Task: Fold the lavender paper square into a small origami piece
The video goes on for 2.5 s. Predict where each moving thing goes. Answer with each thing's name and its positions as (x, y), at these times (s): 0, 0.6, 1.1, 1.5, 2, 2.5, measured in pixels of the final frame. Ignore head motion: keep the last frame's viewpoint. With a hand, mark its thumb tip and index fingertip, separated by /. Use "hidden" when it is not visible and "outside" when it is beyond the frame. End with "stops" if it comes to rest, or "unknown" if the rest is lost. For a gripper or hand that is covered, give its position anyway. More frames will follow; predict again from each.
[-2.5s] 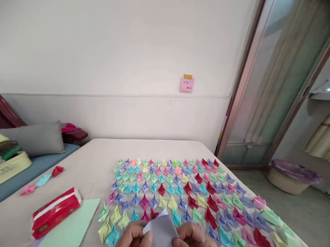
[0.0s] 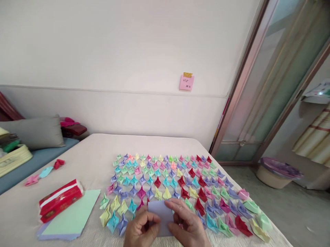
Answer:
lavender paper square: (160, 217) (159, 215) (161, 208) stops
left hand: (159, 222)/(159, 222) (163, 223)/(153, 205) (156, 214)/(140, 195) (161, 218)/(159, 208) (154, 210)/(160, 221) (152, 207)/(160, 222)
right hand: (172, 225)/(165, 203) (171, 226)/(163, 201) (169, 218)/(167, 199) (170, 215)/(169, 197) (168, 216)/(168, 198) (170, 218)/(170, 198)

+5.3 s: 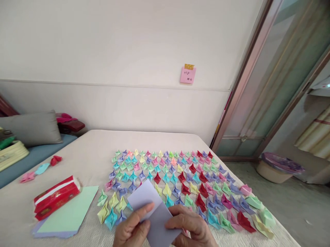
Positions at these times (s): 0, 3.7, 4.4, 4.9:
lavender paper square: (154, 213) (153, 207) stops
right hand: (167, 235)/(164, 229) (168, 214)/(175, 218) (167, 214)/(169, 225) (165, 216)/(167, 226)

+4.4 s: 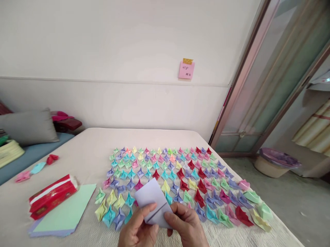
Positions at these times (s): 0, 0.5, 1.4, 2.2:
right hand: (165, 211)/(167, 222) (163, 213)/(165, 223) (160, 212)/(165, 225) (158, 221)/(157, 217)

